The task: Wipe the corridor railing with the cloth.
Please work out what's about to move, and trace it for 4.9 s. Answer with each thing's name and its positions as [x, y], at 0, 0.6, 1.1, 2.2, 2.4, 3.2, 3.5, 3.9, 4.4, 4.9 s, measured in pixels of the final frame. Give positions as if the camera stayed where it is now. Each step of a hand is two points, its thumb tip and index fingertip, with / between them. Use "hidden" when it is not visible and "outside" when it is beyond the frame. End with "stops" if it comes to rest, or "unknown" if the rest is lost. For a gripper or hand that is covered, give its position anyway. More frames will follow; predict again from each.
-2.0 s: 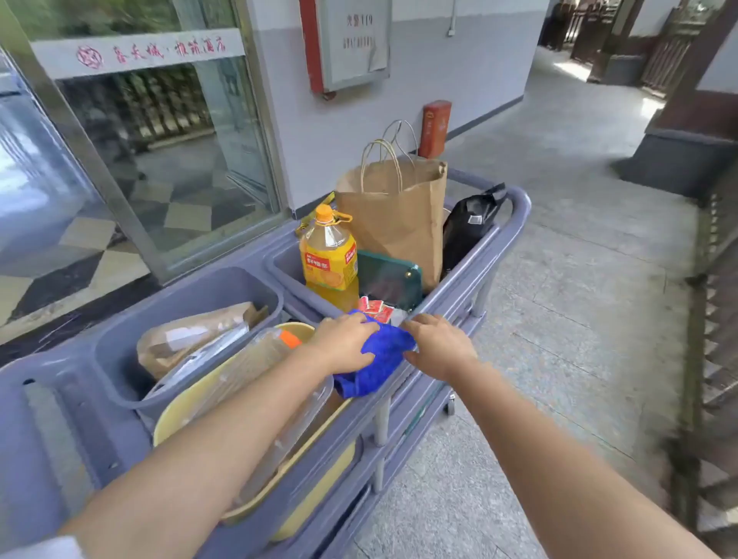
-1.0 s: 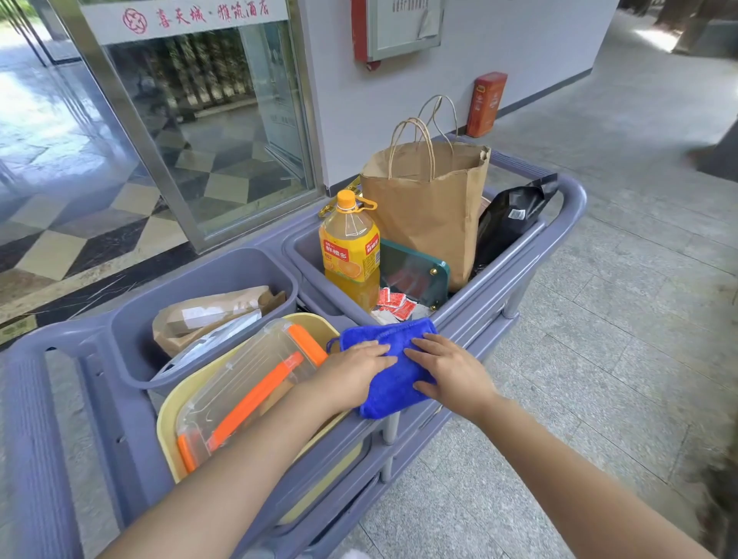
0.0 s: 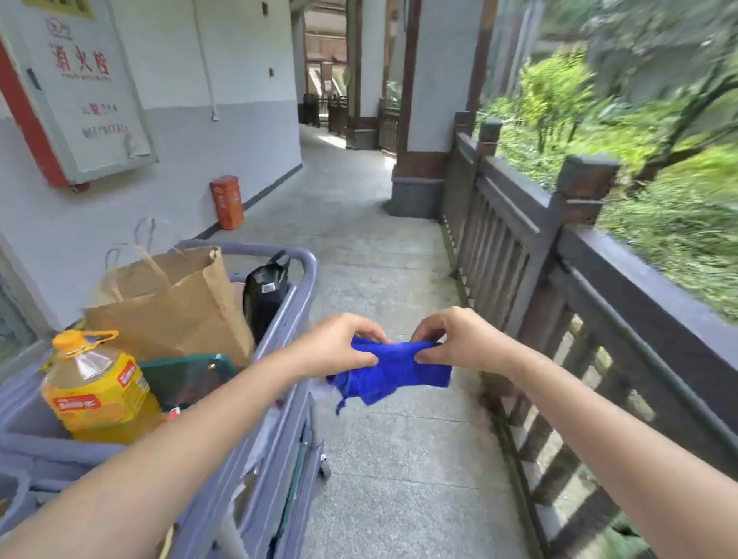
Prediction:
blue cloth: [390, 368] outside outside outside outside outside outside outside [718, 341] [647, 291]
left hand: [372, 359]/[389, 351] outside outside outside outside outside outside outside [736, 359]/outside [671, 302]/[690, 295]
right hand: [420, 358]/[416, 353] outside unknown

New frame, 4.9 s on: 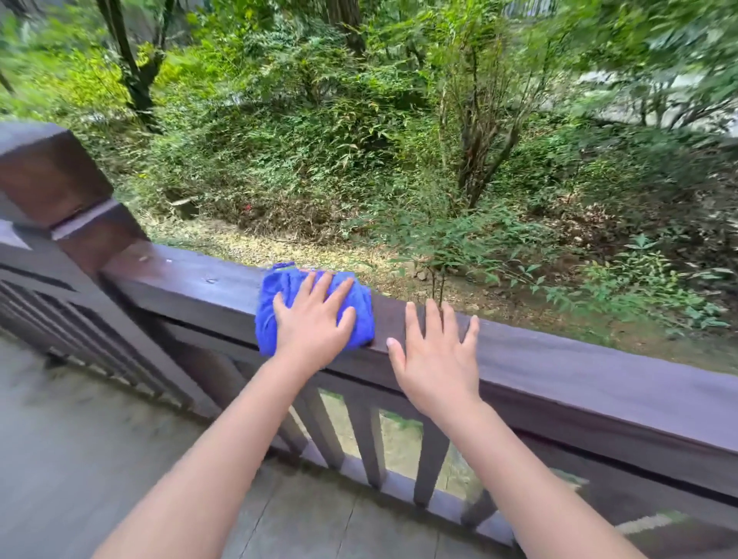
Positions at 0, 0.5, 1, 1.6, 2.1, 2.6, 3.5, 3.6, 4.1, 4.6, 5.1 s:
blue cloth: [314, 309] [286, 299] [199, 280] [161, 266] [184, 274] [179, 283] outside outside outside outside [17, 224]
left hand: [348, 307]/[349, 278] [309, 301]/[321, 273] [230, 281]/[236, 255] [171, 261]/[168, 240] [176, 288]/[174, 240] [169, 304]/[178, 273] outside outside outside outside outside/[23, 222]
right hand: [391, 338]/[413, 301] [344, 323]/[367, 293] [250, 294]/[270, 262] [216, 287]/[245, 261] [195, 272]/[186, 235] [187, 284]/[187, 275] outside outside outside outside [14, 232]/[30, 231]

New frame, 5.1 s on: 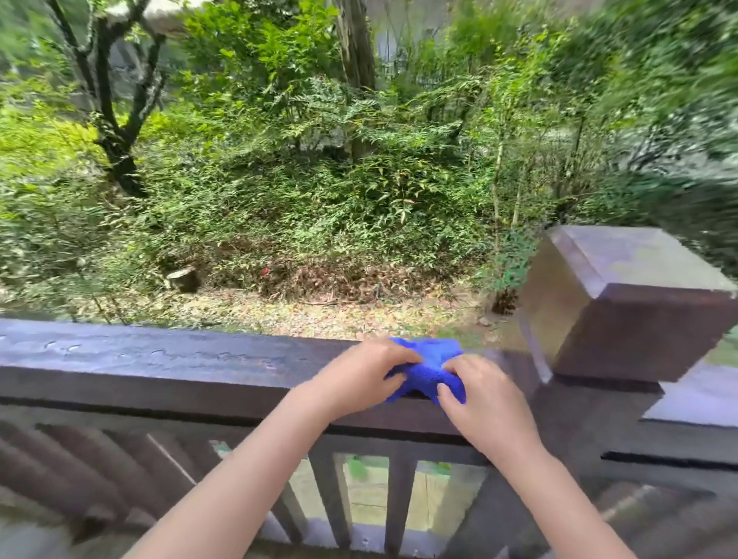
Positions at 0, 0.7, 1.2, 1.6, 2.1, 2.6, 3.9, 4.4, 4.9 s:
blue cloth: [424, 368] [401, 356] [364, 355] [378, 361] [248, 354] [192, 357] outside outside outside
left hand: [402, 373]/[419, 362] [399, 366]/[408, 334] [396, 360]/[386, 323] [424, 364]/[428, 327] [275, 357]/[280, 329] [219, 360]/[230, 330] outside/[29, 310] outside outside
right hand: [442, 382]/[443, 375] [421, 368]/[433, 332] [445, 364]/[456, 333] [443, 366]/[454, 334] [321, 358]/[338, 326] [246, 351]/[265, 335] [24, 344]/[58, 314] outside outside

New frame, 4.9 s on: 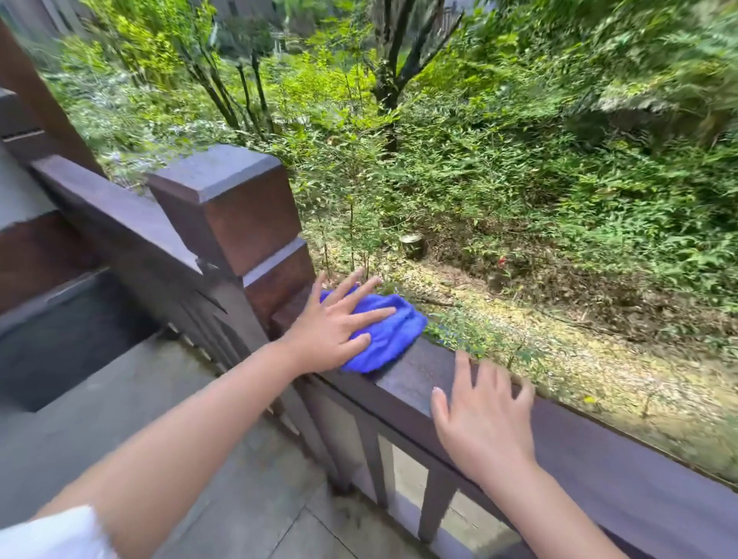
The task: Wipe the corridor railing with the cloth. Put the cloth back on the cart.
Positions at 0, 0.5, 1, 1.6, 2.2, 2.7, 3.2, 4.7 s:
blue cloth: [374, 331] [328, 321] [362, 339] [359, 358] [321, 390] [456, 438] hidden hidden
left hand: [369, 332]/[392, 308] [336, 326]/[326, 297] [351, 346]/[353, 296] [345, 381]/[357, 333] [302, 396]/[326, 355] [432, 419]/[453, 396] unknown
right hand: [439, 385]/[464, 351] [392, 358]/[418, 324] [370, 346]/[367, 298] [360, 374]/[368, 356] [331, 398]/[329, 364] [495, 443]/[491, 431] unknown

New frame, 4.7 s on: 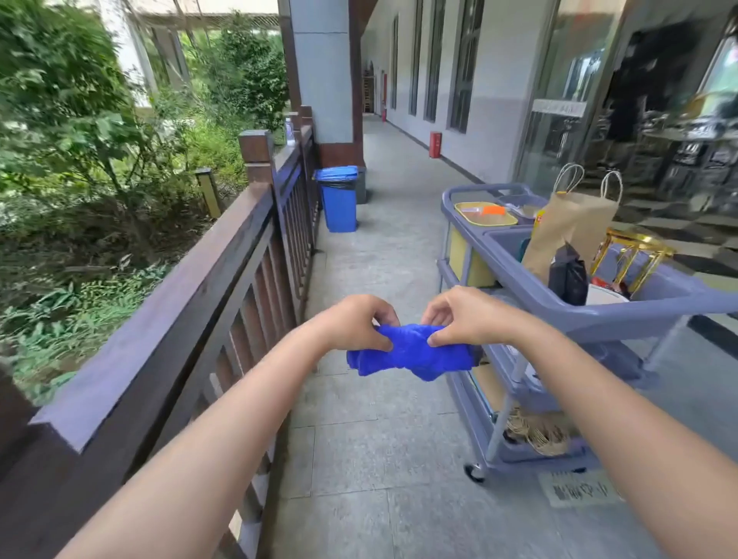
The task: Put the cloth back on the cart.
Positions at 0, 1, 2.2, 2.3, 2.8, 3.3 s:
blue cloth: [411, 352] [402, 208] [495, 195] [498, 200] [489, 212] [481, 224]
left hand: [386, 343]/[394, 335] [392, 203]/[399, 202] [492, 190]/[499, 192] [495, 195]/[502, 197] [493, 210]/[501, 213] [485, 220]/[491, 224]
right hand: [432, 341]/[422, 336] [412, 205]/[409, 202] [500, 195]/[500, 192] [503, 200]/[504, 197] [490, 213]/[489, 206] [480, 223]/[486, 226]

